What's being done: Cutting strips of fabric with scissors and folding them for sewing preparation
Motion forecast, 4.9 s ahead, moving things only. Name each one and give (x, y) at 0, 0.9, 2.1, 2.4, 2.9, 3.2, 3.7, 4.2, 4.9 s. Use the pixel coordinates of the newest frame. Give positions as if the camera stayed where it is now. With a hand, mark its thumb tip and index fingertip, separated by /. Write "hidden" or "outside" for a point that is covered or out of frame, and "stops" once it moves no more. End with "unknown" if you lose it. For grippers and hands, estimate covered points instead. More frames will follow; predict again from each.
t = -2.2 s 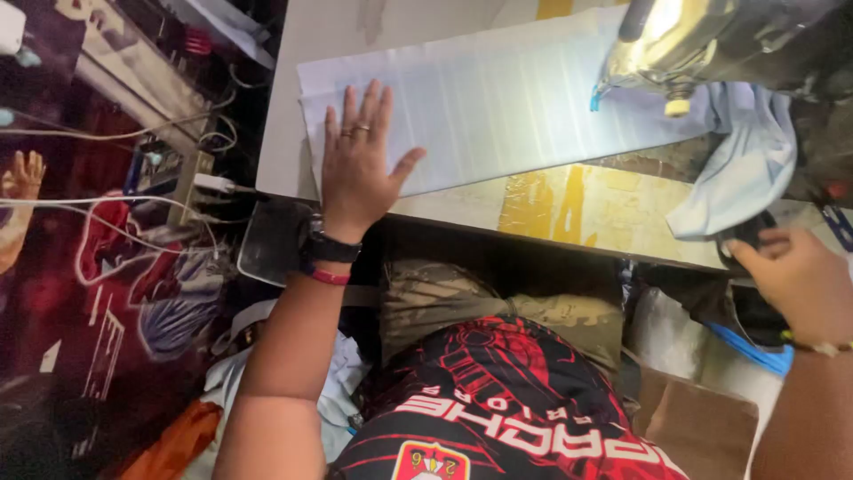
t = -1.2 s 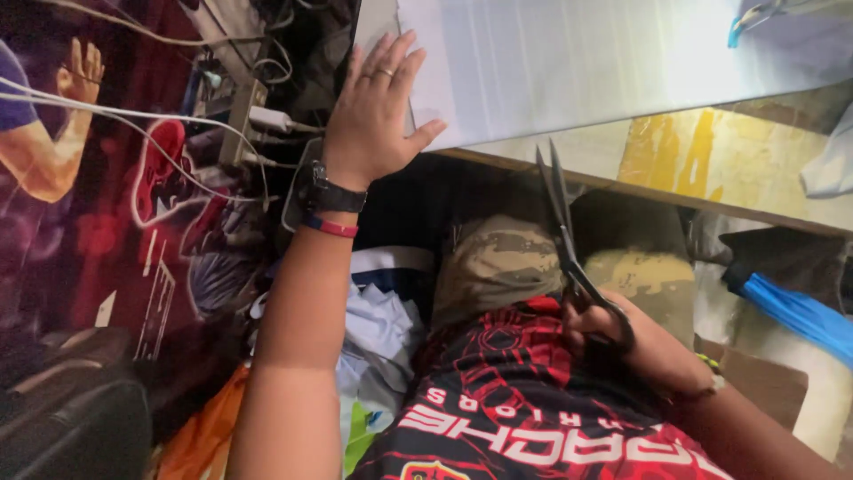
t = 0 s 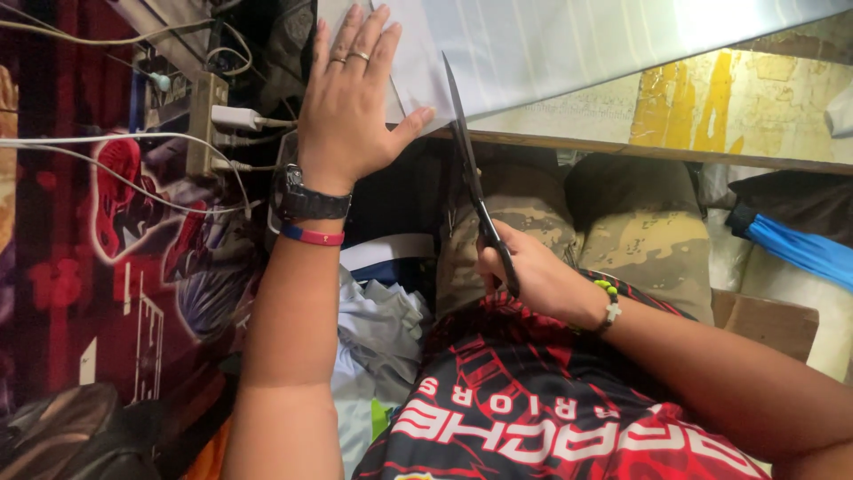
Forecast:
black-handled scissors: (476, 187) (475, 186) (457, 119) (450, 88) (442, 66) (444, 65) (435, 39) (433, 10) (668, 205)
white fabric scrap: (417, 53) (417, 53) (417, 53) (417, 53) (417, 53) (417, 53) (417, 53) (417, 53) (567, 191)
left hand: (432, 108)/(398, 27) (433, 113)/(397, 26) (430, 112)/(395, 22) (429, 115)/(394, 19) (432, 112)/(394, 21) (428, 112)/(394, 20) (434, 123)/(395, 21) (437, 123)/(396, 22) (567, 232)/(575, 192)
right hand: (485, 264)/(487, 264) (485, 267)/(492, 270) (466, 198)/(468, 208) (453, 168)/(462, 179) (446, 140)/(460, 165) (448, 139)/(457, 148) (425, 112)/(441, 127) (430, 86)/(441, 99) (656, 263)/(681, 294)

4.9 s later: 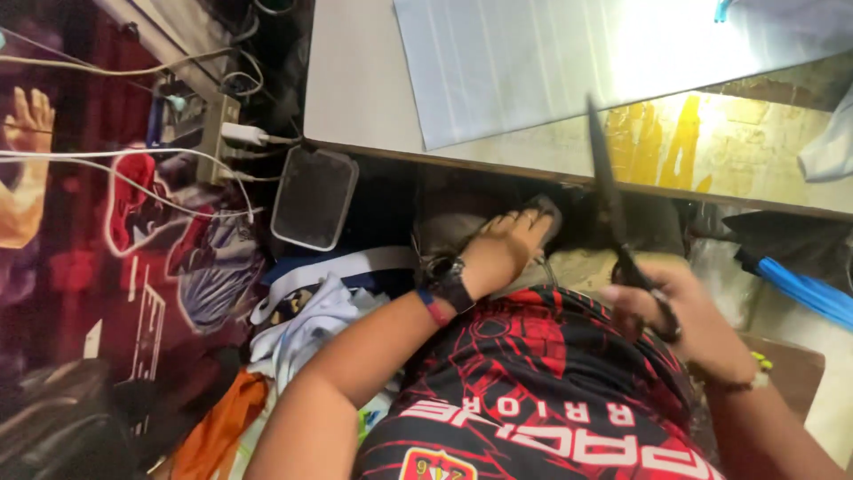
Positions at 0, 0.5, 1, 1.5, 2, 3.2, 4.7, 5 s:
black-handled scissors: (618, 237) (559, 244) (524, 232) (524, 232) (520, 229) (491, 197) (471, 131) (469, 122)
left hand: (542, 255)/(549, 218) (446, 114)/(423, 60) (430, 75)/(414, 19) (440, 80)/(425, 11) (445, 117)/(422, 31) (451, 124)/(422, 29) stops
right hand: (604, 291)/(627, 323) (562, 307)/(567, 321) (526, 298)/(534, 308) (525, 296)/(517, 298) (523, 295)/(530, 303) (493, 267)/(498, 273) (472, 202)/(478, 217) (469, 192)/(473, 208)

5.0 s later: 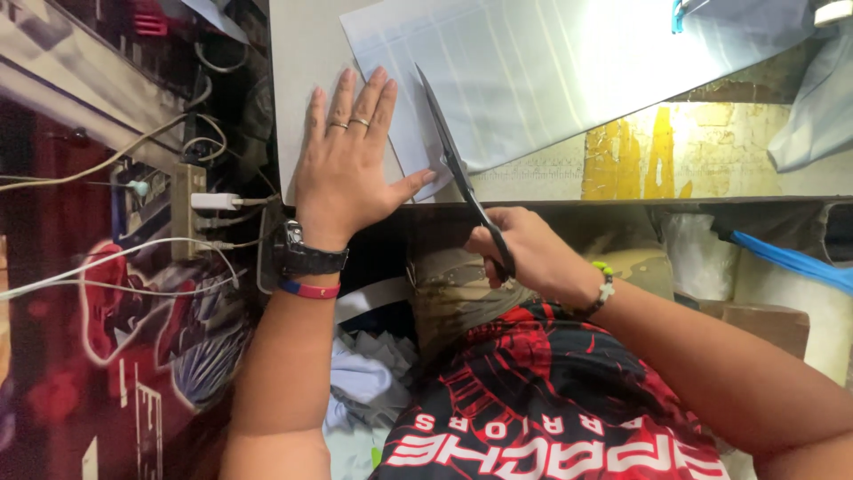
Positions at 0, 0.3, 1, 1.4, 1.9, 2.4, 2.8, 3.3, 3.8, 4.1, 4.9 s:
black-handled scissors: (457, 171) (451, 154) (445, 134) (444, 127) (437, 115) (434, 92) (595, 222) (602, 277) (601, 271) (603, 263) (611, 260)
light blue fabric strip: hidden hidden (401, 108) (401, 108) (401, 108) (401, 108) (395, 108) (437, 90) stops
left hand: (434, 174)/(392, 82) (433, 174)/(392, 81) (432, 174)/(393, 82) (432, 175)/(393, 84) (433, 175)/(392, 85) (440, 188)/(393, 89) (413, 180)/(371, 87) (474, 141)/(452, 74) (424, 37)/(421, 32) (417, 37)/(414, 39) (404, 6)/(398, 4)
right hand: (468, 241)/(474, 255) (462, 222)/(472, 232) (457, 199)/(469, 209) (451, 185)/(469, 201) (448, 174)/(457, 189) (430, 149)/(450, 165) (587, 294)/(601, 307) (605, 335)/(632, 357) (603, 330)/(637, 348) (610, 324)/(642, 334) (622, 319)/(655, 324)

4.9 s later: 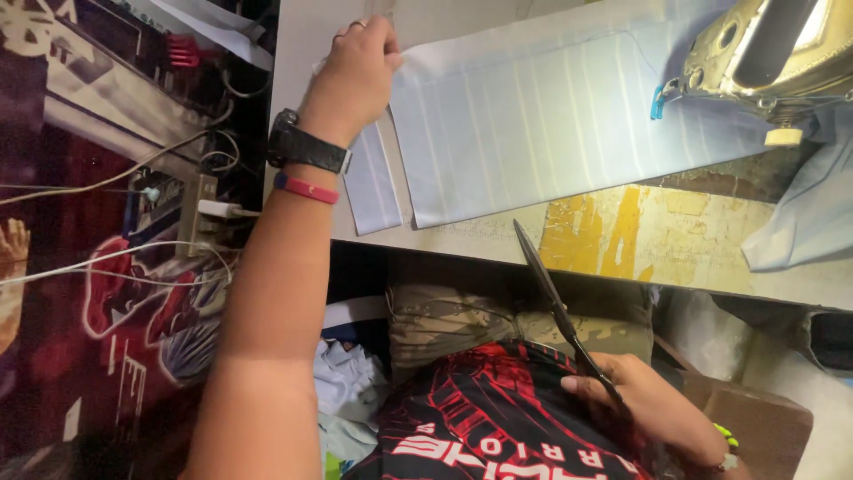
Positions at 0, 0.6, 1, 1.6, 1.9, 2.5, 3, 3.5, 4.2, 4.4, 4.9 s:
left hand: (394, 61)/(387, 59) (395, 64)/(387, 50) (394, 63)/(384, 51) (371, 40)/(368, 35) (388, 62)/(391, 64) (399, 89)/(397, 86) (395, 93)/(387, 95) (431, 160)/(421, 110) (400, 89)/(393, 92) (400, 92)/(395, 94) (383, 98)/(395, 97)
right hand: (562, 384)/(594, 396) (564, 383)/(596, 392) (564, 380)/(590, 391) (562, 380)/(589, 390) (562, 381)/(588, 392) (561, 383)/(592, 396) (559, 382)/(591, 396) (557, 382)/(581, 397) (548, 388)/(575, 405) (548, 387)/(583, 403) (551, 388)/(582, 401)

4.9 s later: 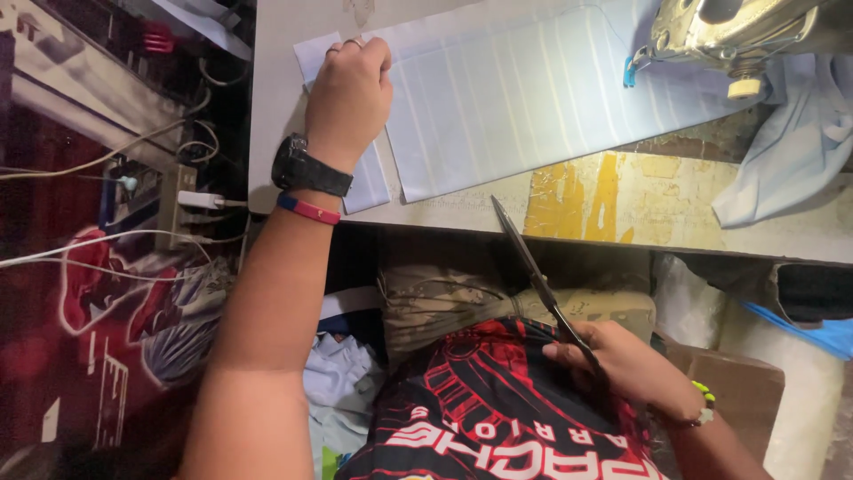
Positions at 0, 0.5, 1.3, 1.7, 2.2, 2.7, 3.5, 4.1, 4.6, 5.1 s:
black-handled scissors: (542, 289) (549, 292) (474, 247) (471, 241) (467, 227) (460, 212) (451, 176) (445, 161) (438, 146) (435, 132)
light blue fabric strip: (360, 163) (331, 101) stops
left hand: (367, 76)/(379, 75) (411, 139)/(407, 101) (429, 187)/(401, 108) (429, 186)/(399, 106) (429, 186)/(399, 107) (428, 183)/(398, 105) stops
right hand: (546, 353)/(576, 363) (546, 354)/(577, 368) (478, 309)/(480, 322) (477, 307)/(473, 316) (472, 299)/(482, 311) (463, 274)/(478, 292) (451, 241)/(463, 257) (446, 223)/(460, 234) (442, 204)/(458, 225) (438, 190)/(451, 218)

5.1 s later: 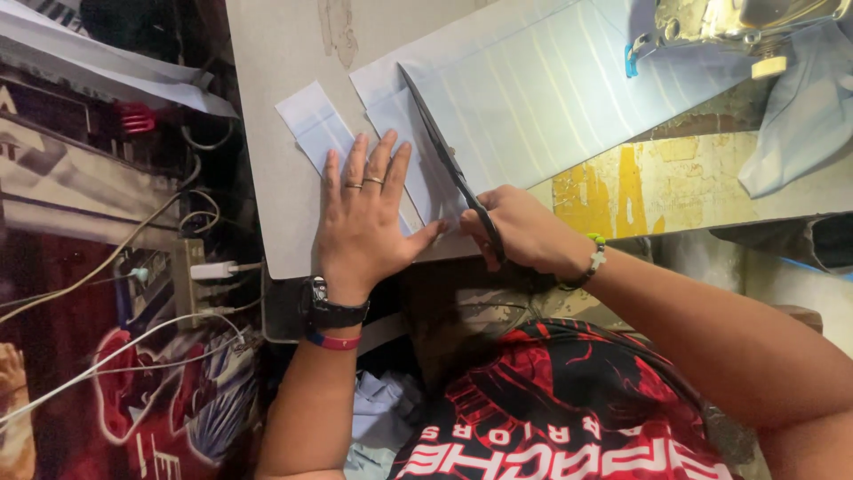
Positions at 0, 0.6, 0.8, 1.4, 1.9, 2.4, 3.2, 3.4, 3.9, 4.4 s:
black-handled scissors: (450, 165) (439, 137) (445, 139) (629, 291) (617, 282) stops
light blue fabric strip: (411, 147) (411, 147) (411, 147) (405, 169) stops
left hand: (446, 220)/(405, 144) (452, 234)/(408, 148) (452, 234)/(407, 149) (445, 131)/(440, 112) (400, 54)/(402, 26) (413, 58)/(400, 53) (405, 57)/(394, 46) (394, 57)/(383, 37) (395, 54)/(388, 61) (382, 59)/(386, 61)
right hand: (465, 224)/(485, 250) (438, 199)/(461, 219) (447, 196)/(476, 222) (642, 356)/(684, 371) (629, 344)/(639, 361) stops

